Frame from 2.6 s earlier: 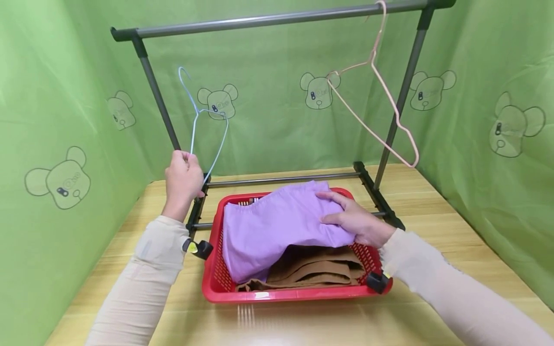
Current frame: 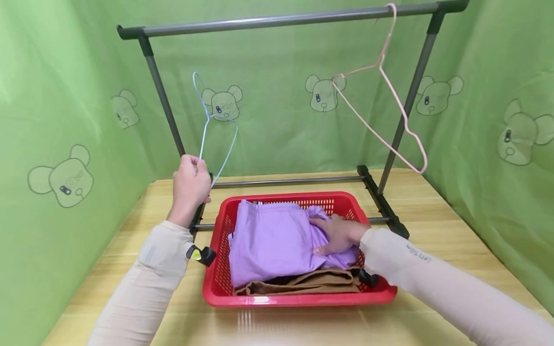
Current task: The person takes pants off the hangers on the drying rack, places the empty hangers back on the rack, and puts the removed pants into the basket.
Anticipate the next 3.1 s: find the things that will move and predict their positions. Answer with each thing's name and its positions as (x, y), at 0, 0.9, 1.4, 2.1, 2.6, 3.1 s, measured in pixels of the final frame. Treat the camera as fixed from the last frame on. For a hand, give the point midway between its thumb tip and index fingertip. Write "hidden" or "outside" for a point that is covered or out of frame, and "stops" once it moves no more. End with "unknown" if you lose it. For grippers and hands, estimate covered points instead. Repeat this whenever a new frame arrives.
light blue hanger: (217, 135) (215, 125) (214, 118) (215, 94) (221, 85) hidden
left hand: (218, 161) (217, 165) (215, 163) (216, 143) (221, 130) unknown
right hand: (322, 233) (329, 228) (336, 224) (350, 219) (355, 222) unknown

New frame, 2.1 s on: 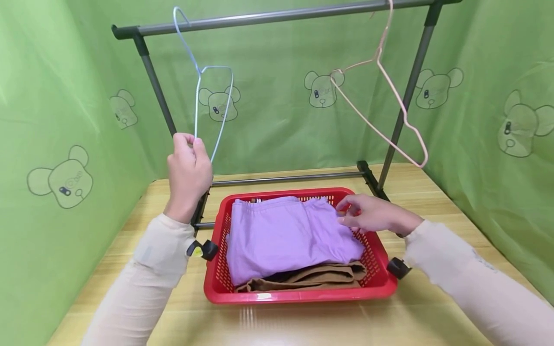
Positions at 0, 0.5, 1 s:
light blue hanger: (210, 92) (216, 83) hidden
left hand: (213, 142) (218, 129) unknown

